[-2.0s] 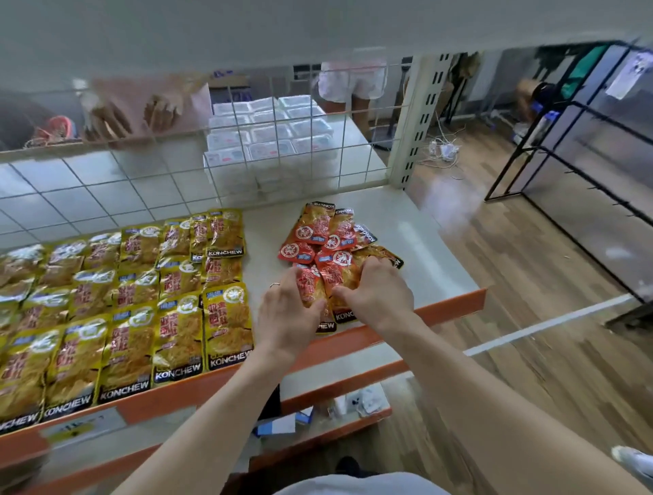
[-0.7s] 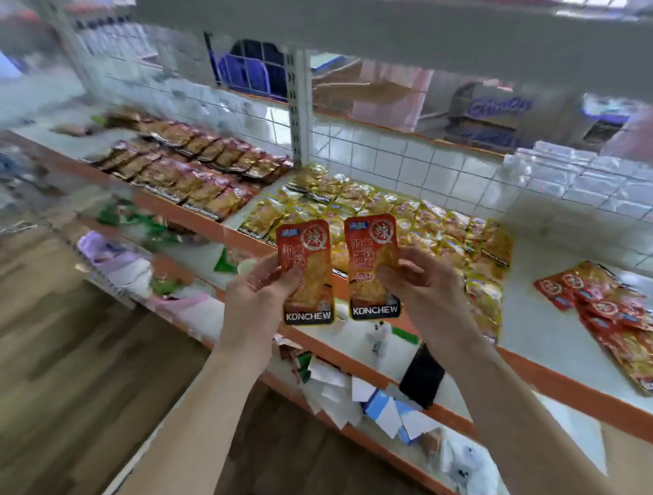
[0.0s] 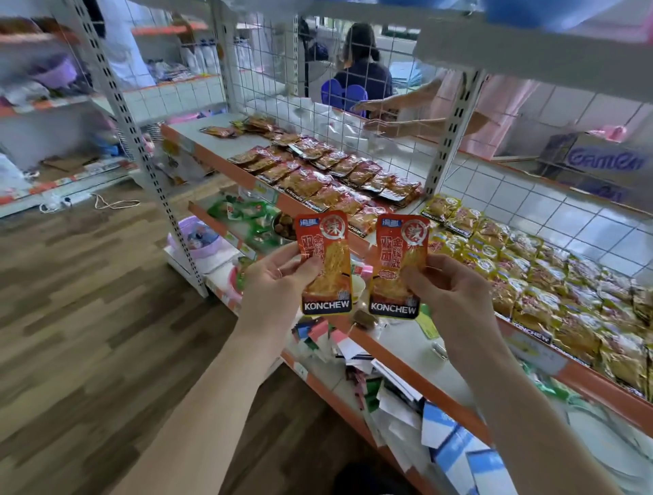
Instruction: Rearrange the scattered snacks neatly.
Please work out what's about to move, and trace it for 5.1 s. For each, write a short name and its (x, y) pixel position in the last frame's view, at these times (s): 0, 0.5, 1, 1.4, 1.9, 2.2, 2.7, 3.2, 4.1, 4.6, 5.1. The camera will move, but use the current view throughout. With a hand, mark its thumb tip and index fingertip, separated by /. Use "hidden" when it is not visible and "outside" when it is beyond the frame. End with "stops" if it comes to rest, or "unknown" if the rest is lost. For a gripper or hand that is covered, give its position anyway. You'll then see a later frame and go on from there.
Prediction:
red KONCHEW snack packet: (324, 262) (284, 212) (256, 159) (241, 143) (240, 135) (243, 136) (262, 125) (277, 131) (279, 143) stops
red KONCHEW snack packet: (399, 265) (344, 216) (302, 163) (294, 147) (288, 143) (272, 139) (278, 129) (300, 141) (298, 148) (294, 153) (292, 151)
left hand: (321, 255)/(323, 244) (282, 207)/(282, 194) (256, 156)/(252, 148) (238, 139)/(238, 137) (238, 131)/(240, 131) (241, 131)/(243, 130) (260, 124)/(261, 120) (275, 130)/(276, 126) (276, 141)/(277, 136) (274, 142)/(278, 137) (276, 147)/(281, 137)
right hand: (402, 268)/(406, 258) (346, 218)/(349, 212) (304, 162)/(305, 156) (294, 145)/(295, 143) (288, 141)/(291, 139) (273, 138)/(274, 133) (280, 127)/(281, 123) (300, 138)/(306, 138) (298, 145)/(305, 147) (293, 149)/(305, 152) (288, 152)/(301, 145)

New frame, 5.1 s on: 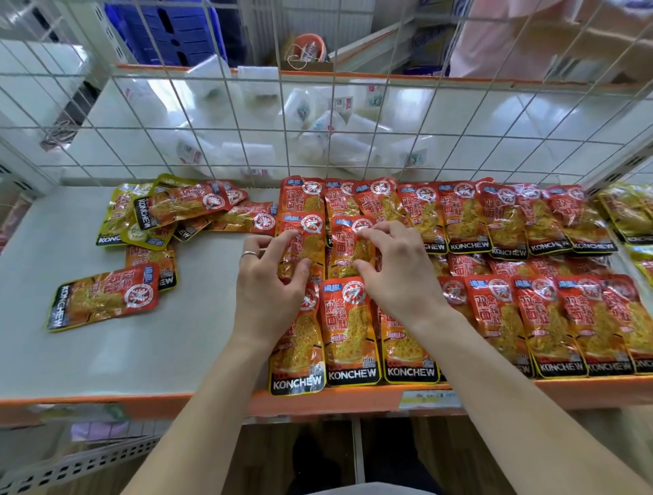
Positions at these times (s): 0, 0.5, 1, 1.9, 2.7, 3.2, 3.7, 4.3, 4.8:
red KONCHEW snack packet: (104, 297) (104, 297) (104, 297) (104, 297) (104, 297) (104, 297) (106, 301) (54, 304) (43, 316)
yellow KONCHEW snack packet: (149, 232) (149, 232) (149, 232) (149, 232) (149, 232) (149, 232) (149, 232) (137, 291) (139, 302)
left hand: (308, 258)/(295, 228) (306, 261)/(290, 230) (306, 260)/(289, 230) (303, 258)/(291, 234) (233, 369)/(197, 330) (129, 350)/(89, 311) (97, 329)/(99, 290) (14, 312)/(15, 308) (3, 315)/outside
right hand: (354, 260)/(361, 225) (360, 245)/(371, 217) (349, 259)/(360, 221) (348, 252)/(356, 218) (277, 345)/(249, 294) (163, 335)/(146, 284) (129, 287)/(130, 249) (137, 356)/(131, 331) (129, 344)/(117, 303)

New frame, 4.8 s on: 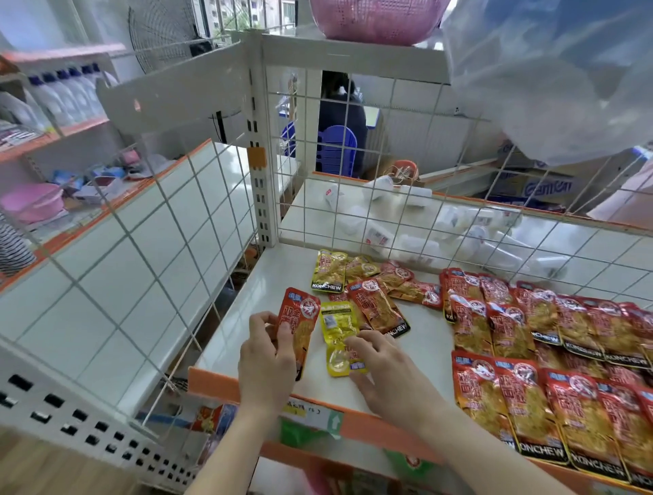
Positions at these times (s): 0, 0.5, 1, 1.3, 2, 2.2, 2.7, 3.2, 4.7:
red KONCHEW snack packet: (296, 330) (292, 329) (285, 321) (340, 294) (568, 342) outside outside outside (583, 333)
yellow KONCHEW snack packet: (342, 338) (337, 337) (344, 344) (419, 316) (602, 371) outside outside outside (619, 344)
left hand: (285, 321)/(282, 322) (280, 317)/(278, 321) (284, 310)/(273, 307) (337, 286)/(335, 281) (545, 330)/(551, 315) (635, 371)/(641, 356) outside outside (560, 328)/(530, 307)
right hand: (350, 367)/(343, 334) (354, 359)/(319, 336) (365, 336)/(346, 330) (441, 296)/(430, 296) (651, 372)/(630, 353) outside outside outside outside/(650, 329)

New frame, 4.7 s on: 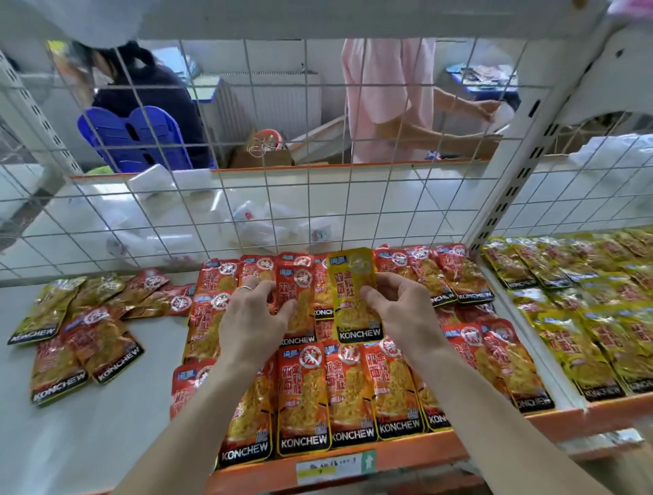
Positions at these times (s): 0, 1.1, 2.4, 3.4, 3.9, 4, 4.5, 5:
red KONCHEW snack packet: (296, 304) (335, 338) hidden hidden hidden hidden hidden hidden
yellow KONCHEW snack packet: (355, 296) (551, 344) outside outside (609, 270) (597, 266) (563, 259) (573, 262)
left hand: (295, 299)/(274, 283) (517, 347)/(495, 293) outside outside (652, 289)/(590, 258) (635, 286)/(582, 255) (601, 281)/(566, 252) (595, 287)/(559, 264)
right hand: (361, 287)/(358, 278) (572, 340)/(574, 332) outside outside (629, 265)/(622, 257) (615, 260)/(610, 254) (580, 250)/(575, 250) (590, 269)/(577, 256)

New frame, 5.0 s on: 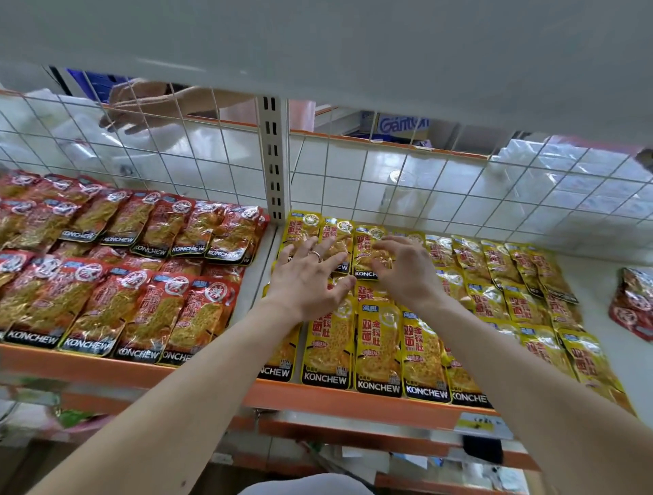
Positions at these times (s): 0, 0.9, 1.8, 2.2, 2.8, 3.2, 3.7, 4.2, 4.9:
red KONCHEW snack packet: (640, 293) (640, 293) (640, 293) (640, 293) (640, 293) (643, 289) (652, 281) outside (608, 376)
left hand: (354, 275)/(346, 248) (390, 282)/(376, 252) (634, 377)/(586, 320) outside outside outside/(627, 289) outside outside outside/(616, 359)
right hand: (370, 259)/(373, 245) (406, 278)/(405, 254) outside outside outside outside outside outside outside

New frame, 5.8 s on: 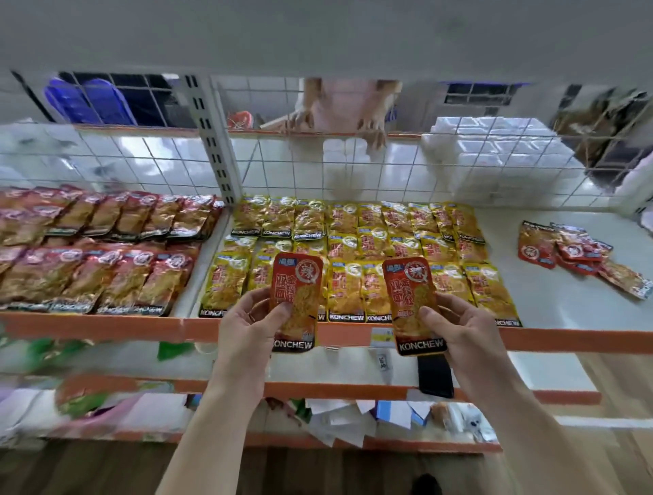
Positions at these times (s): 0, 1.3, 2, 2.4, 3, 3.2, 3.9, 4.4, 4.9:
red KONCHEW snack packet: (295, 303) (132, 326) outside outside outside outside outside outside outside
red KONCHEW snack packet: (414, 305) (294, 286) (45, 343) (20, 329) (0, 259) outside outside outside (23, 229)
left hand: (292, 305)/(284, 291) (121, 329)/(114, 320) outside outside outside outside outside outside outside
right hand: (419, 311)/(418, 296) (299, 292)/(295, 277) (39, 349)/(53, 327) (21, 324)/(23, 313) outside/(14, 246) outside/(1, 250) outside outside (25, 227)/(27, 220)

